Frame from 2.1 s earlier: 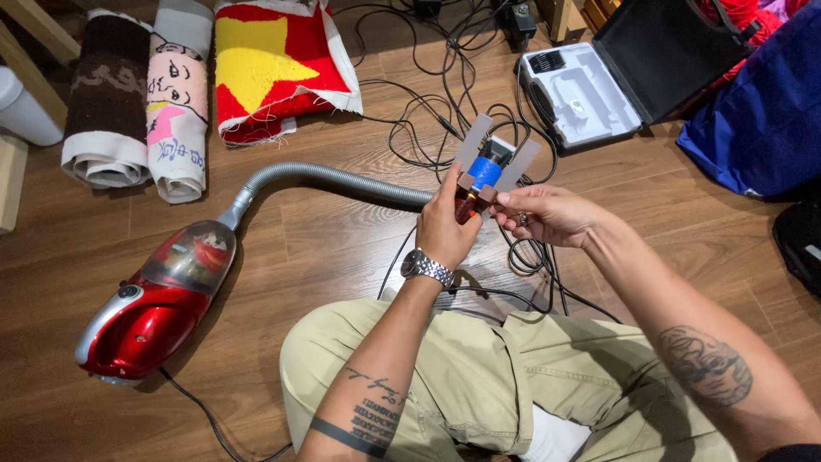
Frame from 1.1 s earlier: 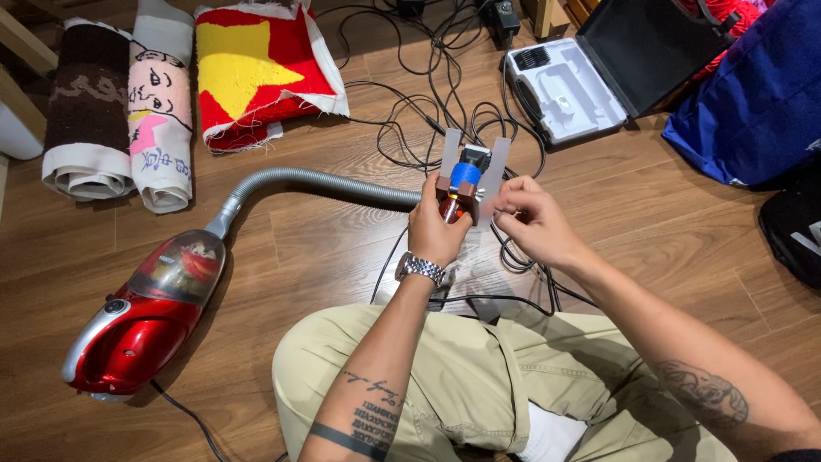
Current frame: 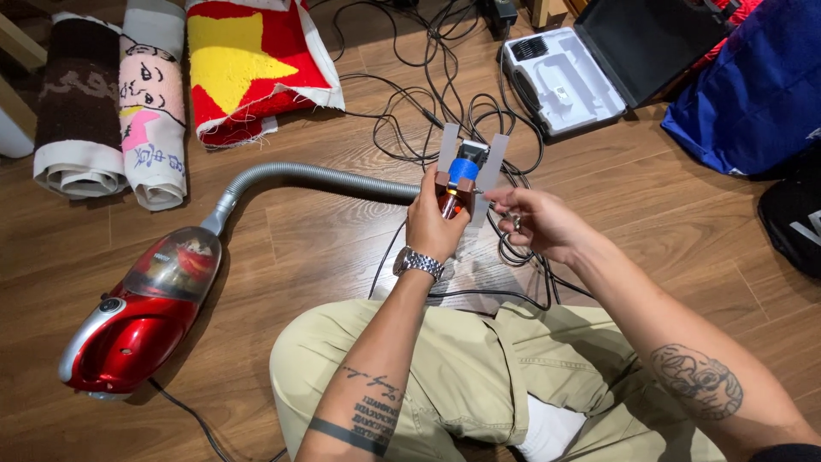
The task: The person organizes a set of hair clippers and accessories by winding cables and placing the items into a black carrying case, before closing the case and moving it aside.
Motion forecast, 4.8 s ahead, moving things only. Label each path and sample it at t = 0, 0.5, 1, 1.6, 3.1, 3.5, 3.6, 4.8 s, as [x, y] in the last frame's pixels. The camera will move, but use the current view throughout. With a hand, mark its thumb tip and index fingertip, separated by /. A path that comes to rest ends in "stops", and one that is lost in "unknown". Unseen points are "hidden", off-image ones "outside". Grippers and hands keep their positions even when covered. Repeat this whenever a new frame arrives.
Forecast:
red and blue hair clipper: [458, 182] [460, 182] [459, 185] [461, 187] [504, 203] [498, 199] [499, 200] [506, 191]
brown clipper guide stand with translucent sides: [463, 191] [464, 192] [464, 195] [465, 195] [496, 209] [505, 202] [505, 202] [513, 198]
left hand: [464, 211]/[435, 164] [465, 213]/[437, 165] [464, 214]/[436, 168] [465, 214]/[438, 168] [427, 197]/[439, 195] [491, 228]/[481, 239] [490, 227]/[483, 240] [507, 224]/[492, 222]
right hand: [505, 206]/[485, 193] [507, 187]/[485, 187] [525, 165]/[500, 173] [486, 195]/[490, 187] [519, 198]/[517, 182] [505, 210]/[507, 194] [505, 209]/[508, 193] [504, 218]/[509, 211]

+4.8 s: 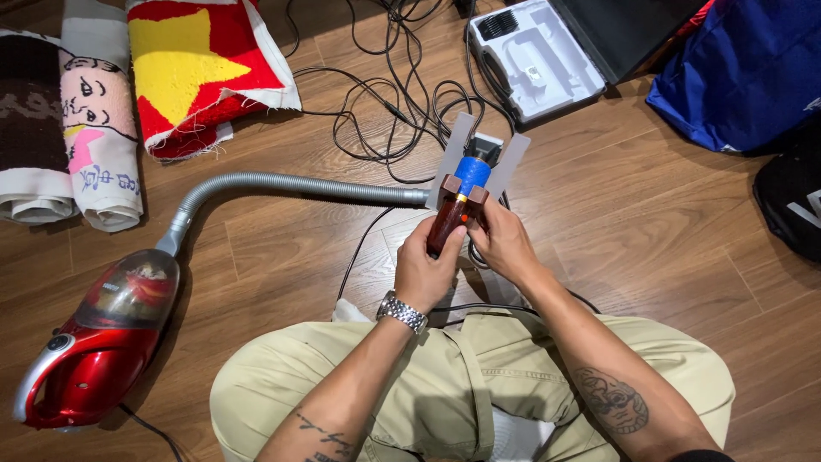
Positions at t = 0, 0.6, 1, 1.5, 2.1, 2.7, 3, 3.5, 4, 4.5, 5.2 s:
red and blue hair clipper: [463, 193] [462, 192] [463, 193] [468, 196] [467, 190] [469, 195] [485, 198] [498, 188] [529, 156] [536, 177] [538, 180]
brown clipper guide stand with translucent sides: [471, 199] [468, 197] [468, 200] [472, 204] [470, 206] [464, 222] [467, 221] [472, 222] [468, 240] [449, 241] [443, 254]
left hand: [463, 230]/[451, 226] [450, 221]/[458, 238] [441, 217]/[455, 238] [457, 228]/[462, 234] [465, 234]/[458, 238] [472, 242]/[449, 208] [461, 245]/[461, 215] [454, 243]/[466, 219] [452, 261]/[460, 242] [437, 251]/[434, 234] [435, 259]/[429, 250]
right hand: [464, 221]/[469, 214] [469, 218]/[480, 218] [466, 219]/[481, 217] [466, 222]/[470, 216] [470, 231]/[470, 218] [481, 207]/[480, 224] [486, 191]/[488, 219] [493, 183]/[491, 213] [527, 140]/[516, 168] [522, 178]/[538, 198] [531, 169]/[531, 192]

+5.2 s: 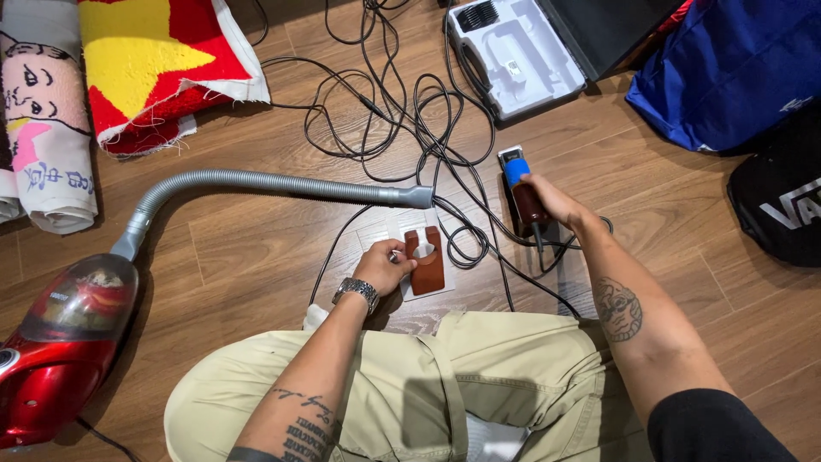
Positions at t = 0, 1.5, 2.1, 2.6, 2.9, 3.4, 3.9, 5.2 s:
red and blue hair clipper: [522, 187] [506, 204] stops
brown clipper guide stand with translucent sides: [425, 261] [424, 262] [432, 247] [426, 250] [421, 245] [405, 240] [411, 245] [413, 242]
long metal bolt: hidden [394, 233] [412, 216] [412, 215] [429, 206] [418, 197] stops
left hand: [415, 267]/[410, 256] [370, 235]/[369, 232] [388, 216]/[388, 209] [401, 217]/[399, 206] [417, 224]/[412, 189] [393, 206]/[381, 180] [406, 212]/[396, 182] [403, 211]/[391, 181]
right hand: [516, 173]/[516, 195] [439, 243]/[437, 230] [460, 222]/[454, 209] [453, 224]/[445, 211] [446, 220]/[441, 206] [454, 201]/[451, 190] [447, 220]/[451, 190] [444, 216]/[448, 198]

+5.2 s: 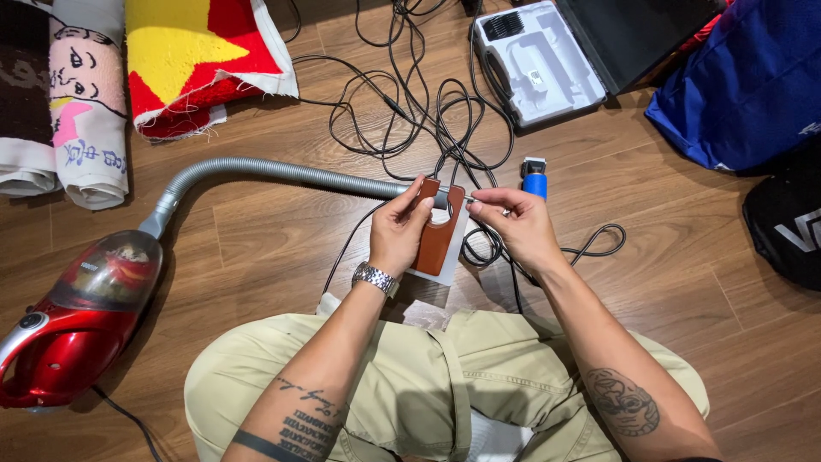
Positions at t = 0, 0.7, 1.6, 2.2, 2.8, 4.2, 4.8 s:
right hand: [469, 209]/[474, 192] [481, 202]/[487, 192] [477, 207]/[486, 171] [476, 224]/[483, 178] [474, 210]/[476, 188] [466, 250]/[470, 181] [474, 244]/[483, 181]

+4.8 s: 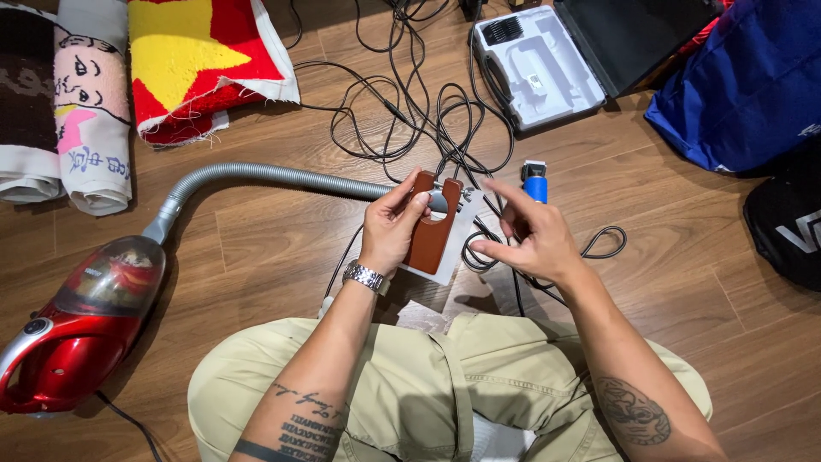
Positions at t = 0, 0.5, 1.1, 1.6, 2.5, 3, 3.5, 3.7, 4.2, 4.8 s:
red and blue hair clipper: [535, 194] [535, 194] [535, 194] [535, 194] [569, 119] [562, 43] [560, 40] [555, 54] [558, 119] [559, 161]
brown clipper guide stand with translucent sides: [431, 228] [435, 229] [447, 235] [450, 231] [410, 119] [448, 55] [440, 47] [427, 54] [379, 89] [308, 149]
long metal bolt: [440, 185] [443, 186] [463, 199] [460, 191] [399, 83] [432, 25] [425, 16] [413, 22] [361, 58] [278, 121]
small metal wing nut: [467, 194] [468, 195] [486, 211] hidden hidden [448, 21] [438, 11] [426, 18] [372, 54] [346, 82]
black carrying case with white insert: [577, 53] [577, 53] [577, 53] [577, 53] [577, 53] [577, 53] [577, 53] [583, 61] [586, 133] [578, 173]
left hand: [424, 197]/[415, 168] [426, 198]/[417, 168] [444, 208]/[438, 174] [440, 204]/[433, 174] [382, 110]/[367, 98] [423, 51]/[414, 41] [416, 38]/[408, 32] [403, 46]/[395, 36] [353, 83]/[341, 71] [278, 141]/[264, 132]
right hand: [474, 246]/[483, 184] [470, 251]/[487, 170] [494, 202]/[482, 229] [481, 201]/[481, 202] [549, 123]/[567, 116] [553, 53]/[568, 40] [544, 53]/[566, 23] [546, 77]/[562, 38] [549, 143]/[564, 108] [547, 183]/[565, 144]

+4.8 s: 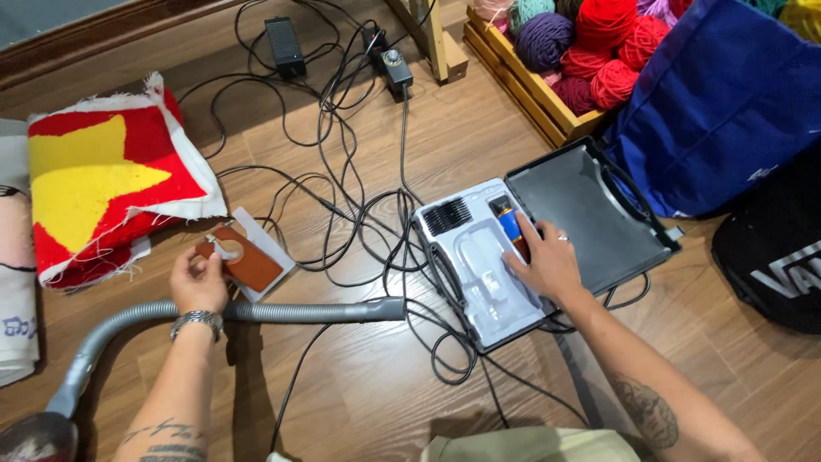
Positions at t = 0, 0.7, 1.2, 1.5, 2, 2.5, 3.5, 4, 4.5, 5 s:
long metal bolt: [209, 237] [217, 255] stops
small metal wing nut: [272, 190] [234, 242] stops
black clipper power cord: [443, 340] [463, 333] [502, 361] [498, 362] [476, 346] [447, 335] [442, 289] [440, 289] [480, 239] [474, 243]
left hand: [215, 254]/[199, 246] [369, 298]/[372, 273] [489, 346]/[486, 318] [493, 350]/[488, 321] [480, 355]/[446, 351] [322, 267]/[305, 266] [446, 257]/[445, 258] [542, 295]/[518, 280] [528, 292]/[517, 288] [413, 248]/[414, 227]
right hand: [508, 256]/[519, 213] [589, 349]/[604, 329] [579, 342]/[590, 325] [550, 354]/[548, 337] [550, 394]/[536, 376] [565, 373]/[557, 368] [505, 256]/[505, 255] [516, 256]/[506, 249] [545, 309]/[539, 307] [549, 306]/[530, 297]

